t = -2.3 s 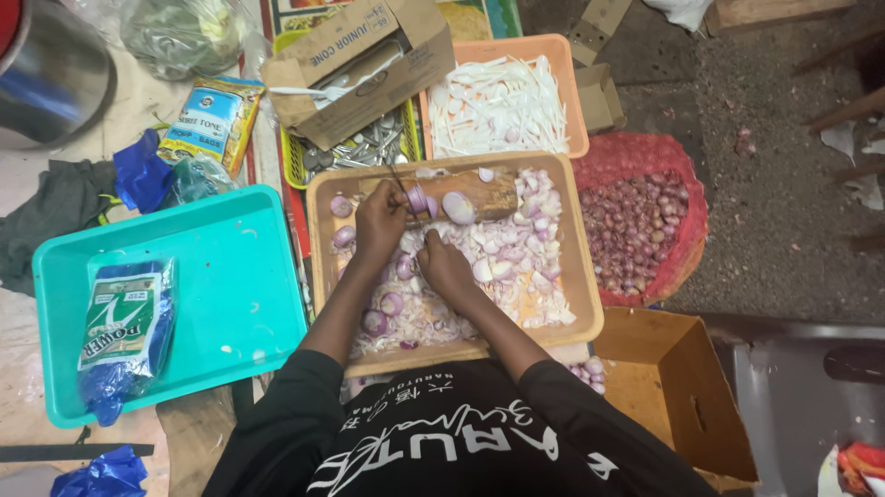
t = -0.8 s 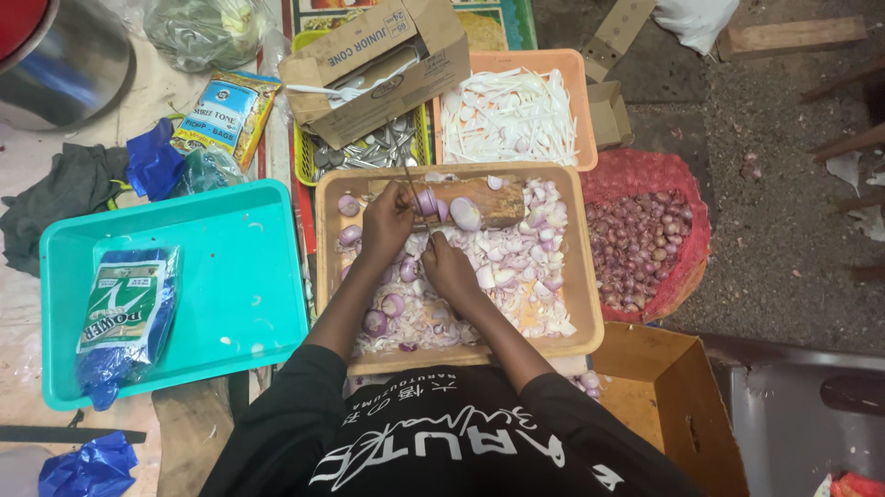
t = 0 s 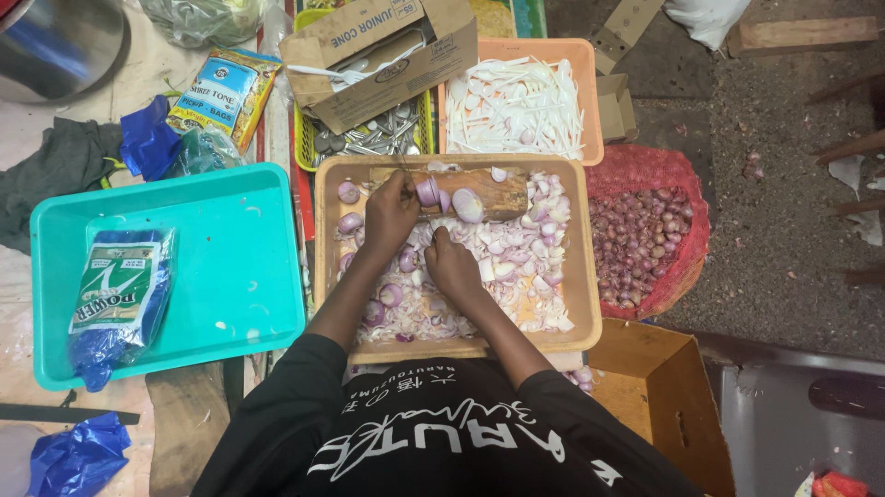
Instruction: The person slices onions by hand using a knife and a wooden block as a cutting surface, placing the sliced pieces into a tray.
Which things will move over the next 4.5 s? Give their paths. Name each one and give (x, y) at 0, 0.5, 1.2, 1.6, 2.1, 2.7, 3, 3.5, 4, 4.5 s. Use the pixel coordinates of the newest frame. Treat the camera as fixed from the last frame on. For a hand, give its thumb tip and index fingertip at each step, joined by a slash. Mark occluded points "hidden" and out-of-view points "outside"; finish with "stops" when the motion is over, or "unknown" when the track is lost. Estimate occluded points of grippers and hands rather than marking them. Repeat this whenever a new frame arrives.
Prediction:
long kitchen knife: (422, 210) (422, 210) (425, 210) (424, 211) (424, 207) (420, 209) (420, 207) (420, 208) (473, 204) (462, 213)
left hand: (415, 196)/(408, 187) (413, 195)/(409, 186) (415, 194)/(407, 186) (415, 193)/(406, 189) (415, 193)/(406, 188) (414, 192)/(406, 189) (412, 196)/(405, 189) (409, 197)/(405, 191) (423, 202)/(444, 177) (425, 198)/(445, 164)
right hand: (430, 246)/(439, 242) (429, 247)/(437, 242) (429, 243)/(435, 238) (430, 247)/(437, 242) (431, 244)/(438, 238) (430, 245)/(438, 239) (427, 243)/(434, 238) (429, 246)/(435, 239) (465, 259)/(466, 256) (461, 261)/(463, 263)

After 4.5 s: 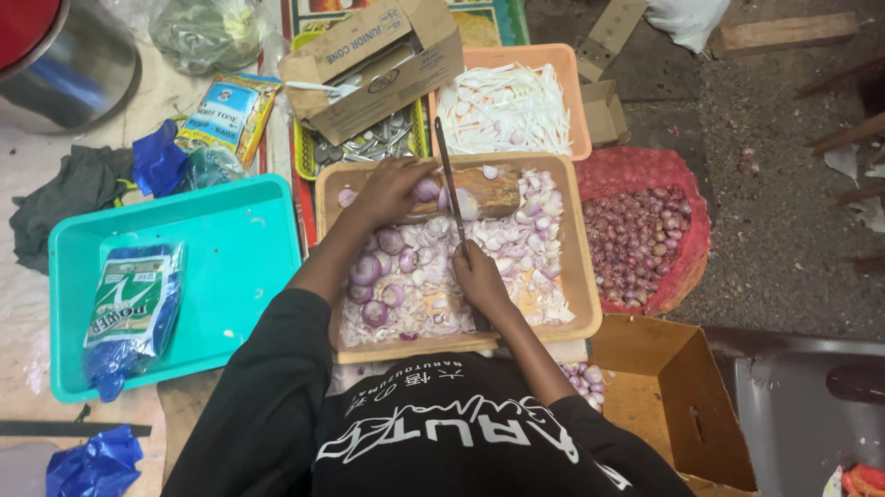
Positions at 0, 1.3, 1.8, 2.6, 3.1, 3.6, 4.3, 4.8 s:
long kitchen knife: (455, 210) (415, 205) (418, 223) (540, 197) (442, 214) (431, 211) (440, 213) (481, 222)
peeled red onion half: (425, 189) (408, 184) (405, 184) (396, 183) stops
peeled red onion half with white face: (465, 204) (465, 204) (465, 204) (454, 204) (347, 235) (354, 243) (349, 242) (342, 232)
left hand: (419, 198)/(435, 164) (401, 198)/(400, 176) (400, 194)/(393, 173) (455, 214)/(455, 194) (350, 235)/(332, 229) (358, 242)/(342, 237) (352, 245)/(337, 243) (343, 232)/(308, 218)
right hand: (457, 256)/(459, 258) (416, 230)/(420, 233) (424, 256)/(428, 257) (521, 241)/(521, 244) (457, 254)/(462, 254) (444, 247)/(449, 248) (447, 238)/(448, 246) (479, 249)/(484, 248)

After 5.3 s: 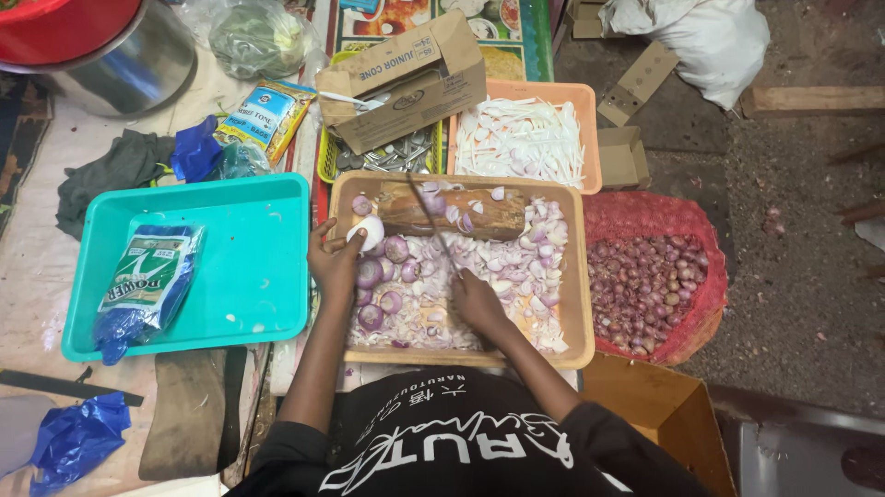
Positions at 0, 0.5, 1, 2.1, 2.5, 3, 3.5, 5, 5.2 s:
long kitchen knife: (442, 244) (541, 256) (505, 250) (456, 235) (455, 232) (454, 234) (451, 236) (450, 227) (449, 229)
peeled red onion half with white face: (366, 233) (421, 203) (442, 205) stops
left hand: (363, 235)/(335, 219) (431, 202)/(433, 182) (435, 214)/(451, 188) (450, 212)/(451, 207) (451, 211)/(451, 209) (449, 215)/(451, 210) (445, 215)/(447, 210) stops
right hand: (454, 280)/(456, 284) (528, 284)/(530, 287) (502, 288)/(505, 295) (457, 274)/(466, 265) (457, 278)/(466, 265) (458, 275)/(465, 266) (455, 274)/(463, 264) (452, 261)/(458, 251) (450, 264)/(456, 253)

